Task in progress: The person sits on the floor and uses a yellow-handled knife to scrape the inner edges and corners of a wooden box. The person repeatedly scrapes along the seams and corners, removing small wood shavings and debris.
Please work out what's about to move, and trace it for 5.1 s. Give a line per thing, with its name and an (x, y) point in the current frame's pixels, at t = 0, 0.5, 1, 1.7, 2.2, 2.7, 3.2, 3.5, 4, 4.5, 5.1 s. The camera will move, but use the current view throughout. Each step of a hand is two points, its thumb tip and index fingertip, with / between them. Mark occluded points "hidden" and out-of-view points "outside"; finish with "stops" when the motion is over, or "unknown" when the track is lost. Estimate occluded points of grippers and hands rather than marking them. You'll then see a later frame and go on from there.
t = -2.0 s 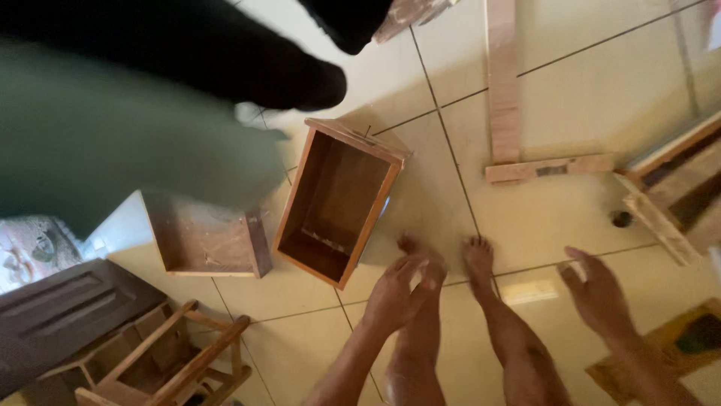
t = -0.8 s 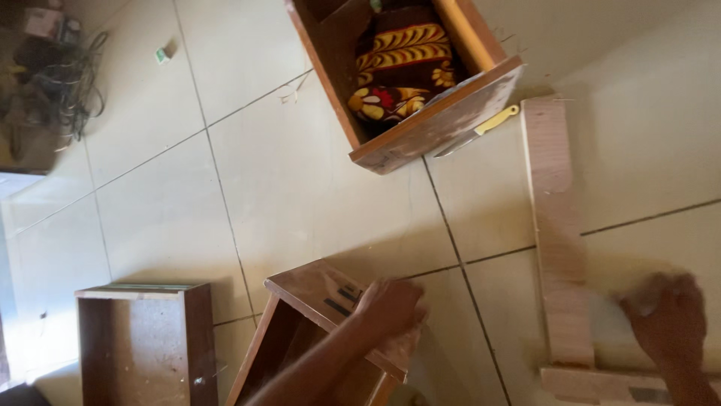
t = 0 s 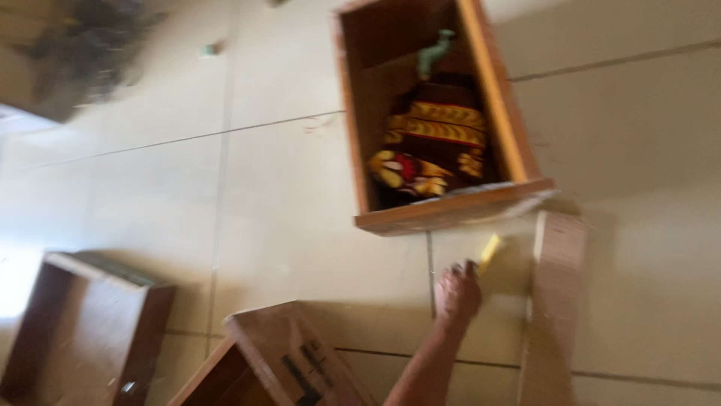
yellow-handled knife: (481, 265) (372, 343) outside outside outside outside outside outside outside outside outside
deep empty wooden drawer: (265, 389) (265, 389) (265, 389) (245, 383) outside outside outside outside outside (245, 386) (269, 378)
wooden drawer holding patterned cloth: (434, 118) (434, 118) (434, 118) (434, 118) (434, 118) (397, 108) (408, 102) (409, 89) (399, 93) hidden hidden
left hand: (470, 276)/(468, 267) (356, 354)/(359, 342) outside outside outside outside outside outside outside outside outside

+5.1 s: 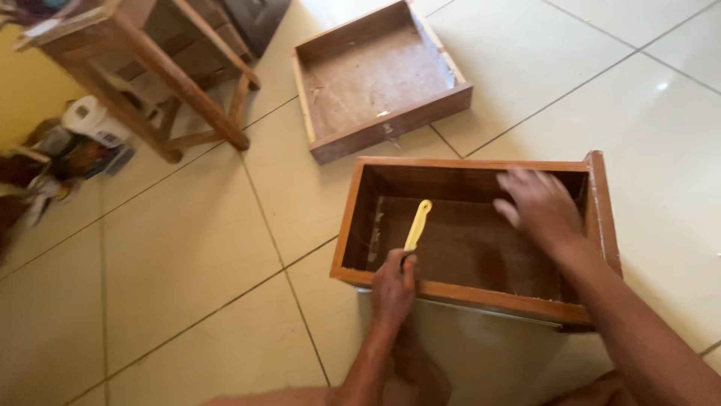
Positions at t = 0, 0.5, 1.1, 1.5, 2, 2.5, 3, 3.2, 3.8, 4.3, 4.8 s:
yellow-handled knife: (410, 247) (406, 248) (414, 229) (485, 245) (474, 269) (423, 279) (425, 288) (449, 308) (658, 252) outside outside
deep empty wooden drawer: (473, 239) (446, 226) (455, 204) (544, 227) (547, 238) (546, 242) (585, 255) (607, 262) (689, 265) (712, 262) (712, 262)
left hand: (416, 257)/(414, 256) (407, 253)/(402, 252) (415, 237)/(412, 236) (487, 252)/(481, 250) (478, 279)/(478, 282) (430, 291)/(422, 286) (436, 300)/(439, 289) (469, 312)/(471, 304) (682, 267)/(674, 258) outside outside
right hand: (498, 209)/(503, 184) (445, 172)/(446, 164) (452, 244)/(456, 230) (521, 290)/(530, 271) (570, 320)/(578, 294) (557, 328)/(561, 300) (543, 336)/(541, 310) (583, 333)/(587, 308) (711, 310)/outside outside outside

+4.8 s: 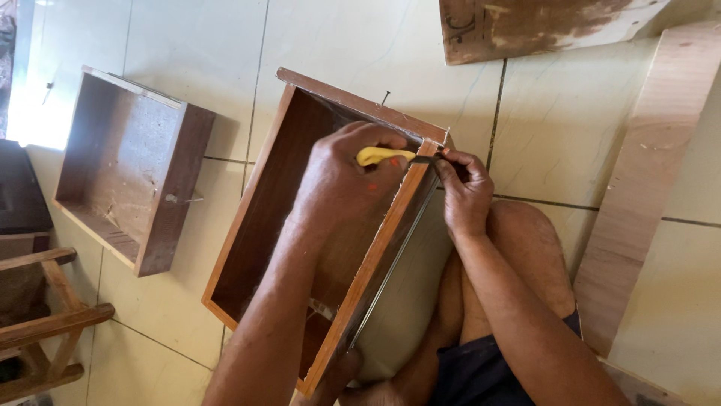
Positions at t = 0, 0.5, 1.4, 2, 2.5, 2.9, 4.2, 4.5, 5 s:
yellow-handled knife: (406, 157) (400, 165) (410, 165) (409, 171) (416, 169) (408, 167) (402, 176) (392, 181) (399, 167)
left hand: (401, 161)/(400, 140) (391, 168)/(382, 163) (387, 182)/(384, 180) (396, 179)/(393, 179) (396, 188)/(398, 189) (391, 192)/(392, 191) (396, 191)/(395, 183) (389, 191)/(393, 179) (395, 179)/(394, 169)
right hand: (442, 164)/(445, 158) (438, 160)/(444, 156) (436, 158)/(444, 156) (435, 161)/(439, 159) (436, 163)/(435, 159) (435, 166)/(435, 162) (426, 159)/(432, 152) stops

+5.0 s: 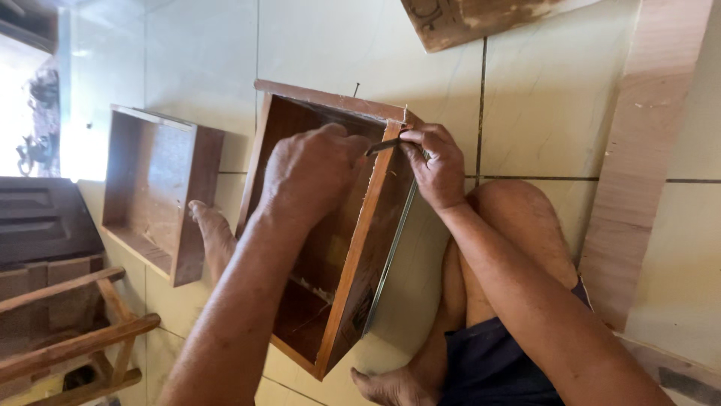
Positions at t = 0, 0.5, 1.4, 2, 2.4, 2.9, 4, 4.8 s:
yellow-handled knife: (372, 149) (372, 156) (366, 174) (354, 206) (347, 223) (341, 237) (336, 301) (324, 326)
left hand: (363, 161)/(363, 151) (358, 171)/(359, 166) (353, 204)/(357, 193) (344, 227)/(349, 216) (336, 246)/(342, 232) (330, 273)/(336, 252) (313, 333)/(323, 311) (303, 362)/(314, 341)
right hand: (405, 143)/(408, 133) (405, 147)/(409, 141) (404, 167)/(403, 163) (395, 193)/(395, 187) (391, 205)/(391, 201) (386, 221)/(388, 216) (375, 271)/(377, 267) (361, 298)/(362, 293)

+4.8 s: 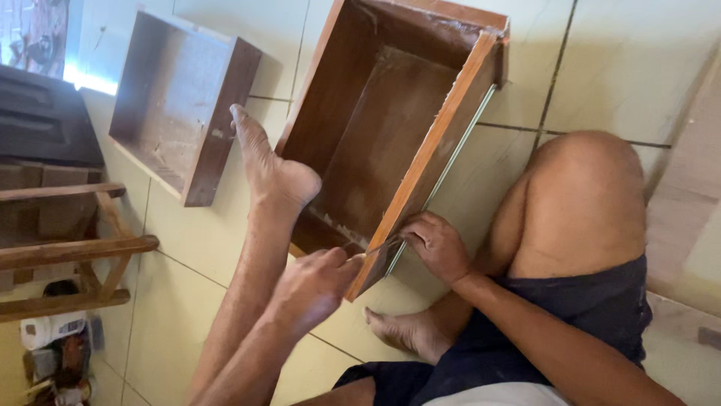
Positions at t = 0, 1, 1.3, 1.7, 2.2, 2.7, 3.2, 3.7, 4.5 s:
yellow-handled knife: (364, 255) (343, 275) (339, 275) (342, 279) (343, 295) (418, 151) (450, 85) (454, 58) (476, 26)
left hand: (343, 282)/(358, 264) (322, 302)/(336, 286) (325, 304)/(337, 288) (322, 314)/(334, 296) (326, 307)/(332, 299) (390, 171)/(404, 157) (449, 70)/(453, 63) outside outside
right hand: (401, 236)/(402, 232) (383, 259)/(382, 254) (381, 262)/(381, 256) (381, 268)/(378, 260) (392, 289)/(386, 281) (435, 198)/(434, 183) (473, 110)/(480, 100) (481, 99)/(489, 91) (476, 84)/(484, 76)

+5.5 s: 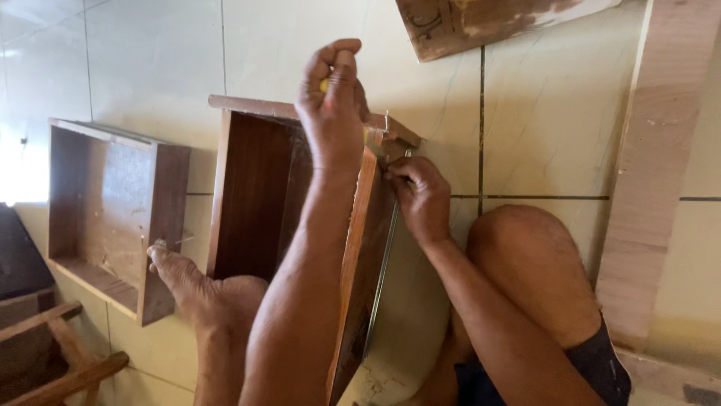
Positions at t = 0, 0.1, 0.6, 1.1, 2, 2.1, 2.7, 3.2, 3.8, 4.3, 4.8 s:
yellow-handled knife: (363, 133) (368, 134) (364, 131) (343, 138) (367, 124) (403, 118) (364, 257) (288, 281) (302, 242) (321, 163) (298, 204)
left hand: (348, 60)/(359, 53) (357, 65)/(368, 56) (349, 60)/(361, 51) (285, 90)/(286, 75) (158, 263)/(156, 262) (152, 265)/(151, 260) (139, 289)/(145, 278) (288, 293)/(285, 270) (294, 249)/(296, 232) (305, 175)/(306, 182) (283, 220)/(286, 221)
right hand: (392, 172)/(395, 169) (394, 171)/(396, 165) (388, 160)/(391, 154) (376, 150)/(398, 116) (384, 140)/(385, 110) (388, 144)/(388, 115) (406, 226)/(383, 206) (363, 167)/(364, 121) (370, 130)/(364, 119) (356, 157)/(359, 113) (348, 169)/(346, 162)

